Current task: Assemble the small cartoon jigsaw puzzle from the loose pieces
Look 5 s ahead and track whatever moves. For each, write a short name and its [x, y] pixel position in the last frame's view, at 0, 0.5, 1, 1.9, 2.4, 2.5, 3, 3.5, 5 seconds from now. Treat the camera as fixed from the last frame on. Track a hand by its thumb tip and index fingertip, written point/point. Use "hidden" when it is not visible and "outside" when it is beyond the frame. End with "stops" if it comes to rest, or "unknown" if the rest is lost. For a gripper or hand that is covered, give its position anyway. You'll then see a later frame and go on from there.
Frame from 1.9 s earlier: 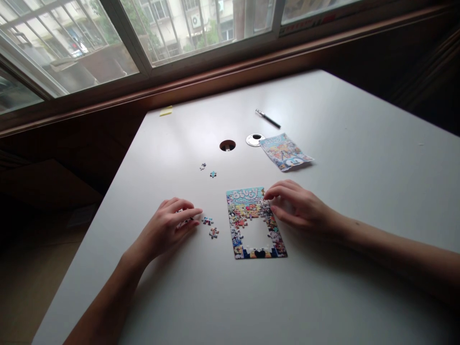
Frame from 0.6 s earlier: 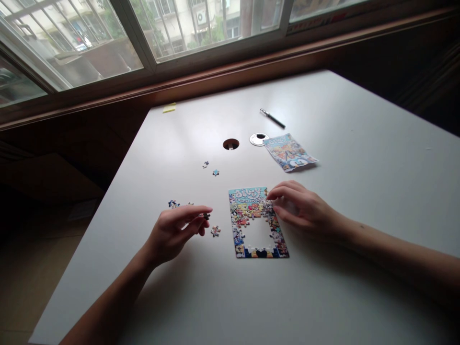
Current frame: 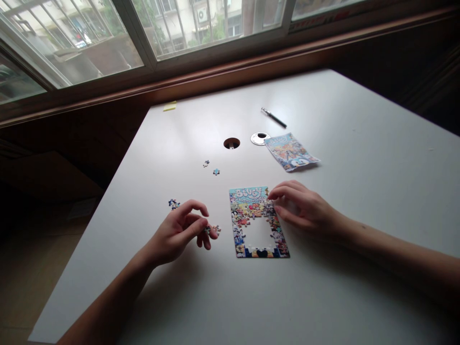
blue and white jigsaw piece: [208, 229] [206, 216] [203, 215] stops
left hand: [206, 220]/[208, 218] [206, 218]/[205, 211] [203, 222]/[203, 215] [188, 211]/[193, 205] [188, 213]/[189, 206] [188, 213]/[188, 207] [187, 212]/[193, 205] [186, 209]/[193, 207] [179, 210]/[184, 206]

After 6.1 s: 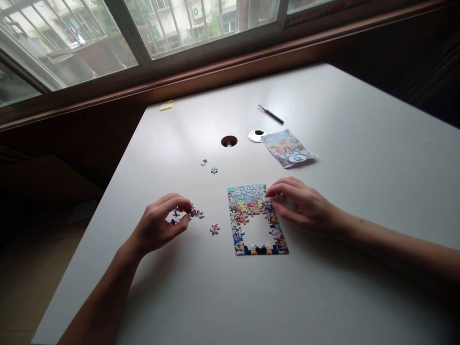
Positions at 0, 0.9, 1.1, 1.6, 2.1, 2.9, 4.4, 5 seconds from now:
left hand: [187, 215]/[192, 211] [187, 213]/[199, 204] [191, 215]/[197, 202] [198, 227]/[184, 217] [174, 201]/[169, 201] [188, 224]/[196, 212] [185, 216]/[186, 209] [185, 217]/[187, 205]

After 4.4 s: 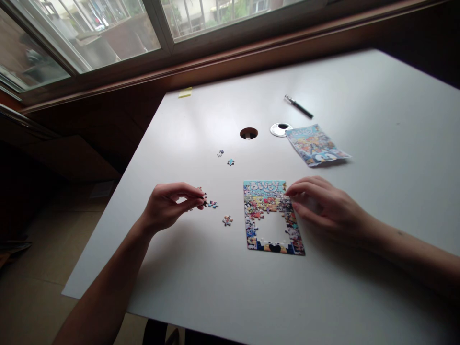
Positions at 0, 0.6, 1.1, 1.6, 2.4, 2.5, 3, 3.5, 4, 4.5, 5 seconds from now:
dark multicolored jigsaw piece: [201, 204] [205, 198] [206, 202] [206, 202] [206, 202] [206, 202] [200, 217] [192, 238] [195, 234] [206, 216] [209, 213]
left hand: [200, 203]/[202, 197] [200, 205]/[203, 193] [204, 213]/[202, 200] [203, 213]/[202, 201] [204, 213]/[202, 201] [203, 213]/[203, 201] [199, 204]/[207, 204] [192, 230]/[193, 225] [191, 239]/[200, 237] [205, 218]/[209, 220] [213, 221]/[218, 212]

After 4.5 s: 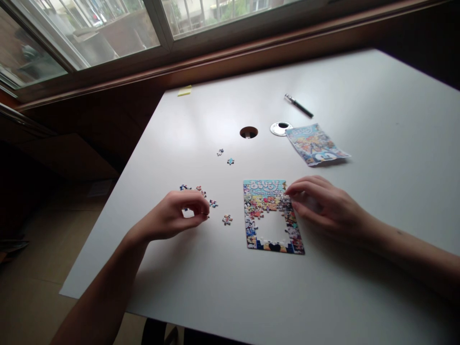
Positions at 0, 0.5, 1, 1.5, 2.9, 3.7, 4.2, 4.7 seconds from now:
dark multicolored jigsaw piece: [206, 216] [209, 212] [213, 209] [212, 211] [208, 209] [212, 208] [210, 207] [223, 216]
left hand: [205, 218]/[209, 219] [213, 220]/[218, 212] [210, 218]/[217, 199] [209, 216]/[217, 200] [210, 216]/[216, 206] [207, 213]/[214, 206] [208, 212]/[211, 205] [209, 211]/[209, 211]

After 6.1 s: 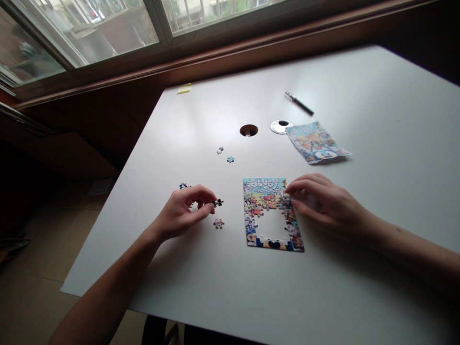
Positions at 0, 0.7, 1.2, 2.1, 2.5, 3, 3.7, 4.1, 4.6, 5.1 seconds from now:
dark multicolored jigsaw piece: [218, 202] [216, 207] [212, 206] [215, 204] [221, 208] [278, 218] [279, 217] [272, 211] stops
left hand: [212, 207]/[216, 202] [210, 206]/[218, 203] [210, 212]/[222, 203] [214, 211]/[213, 202] [219, 217]/[219, 206] [283, 224]/[273, 223] [281, 224]/[271, 223] [251, 219]/[263, 219] [252, 226]/[268, 218] [256, 227]/[269, 216]
right hand: [296, 203]/[288, 195] [295, 203]/[287, 195] [296, 203]/[288, 194] [295, 203]/[288, 194] [295, 203]/[288, 197] [291, 220]/[288, 218] [289, 218]/[287, 219] [284, 211]/[286, 214] [280, 211]/[279, 212] [280, 212]/[278, 212]

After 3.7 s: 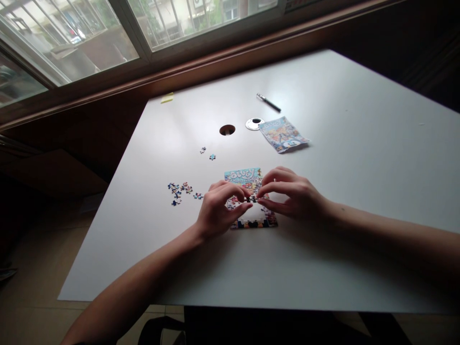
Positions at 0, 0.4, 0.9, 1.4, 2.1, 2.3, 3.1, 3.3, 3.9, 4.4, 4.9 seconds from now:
left hand: [254, 205]/[245, 205] [231, 206]/[240, 204] [233, 211]/[245, 202] [236, 212]/[246, 201] [237, 212]/[245, 201] [233, 208]/[242, 200] [237, 207]/[244, 202] [237, 209]/[245, 201] [235, 205]/[242, 197] [233, 202]/[239, 195] [184, 185]/[190, 184]
right hand: [260, 199]/[259, 200] [259, 196]/[260, 197] [256, 196]/[256, 197] [256, 197]/[255, 197] [261, 194]/[253, 198] [263, 195]/[253, 200] [265, 197]/[250, 198] [266, 198]/[249, 198] [265, 200]/[248, 198] [268, 193]/[254, 193] [274, 190]/[272, 190]

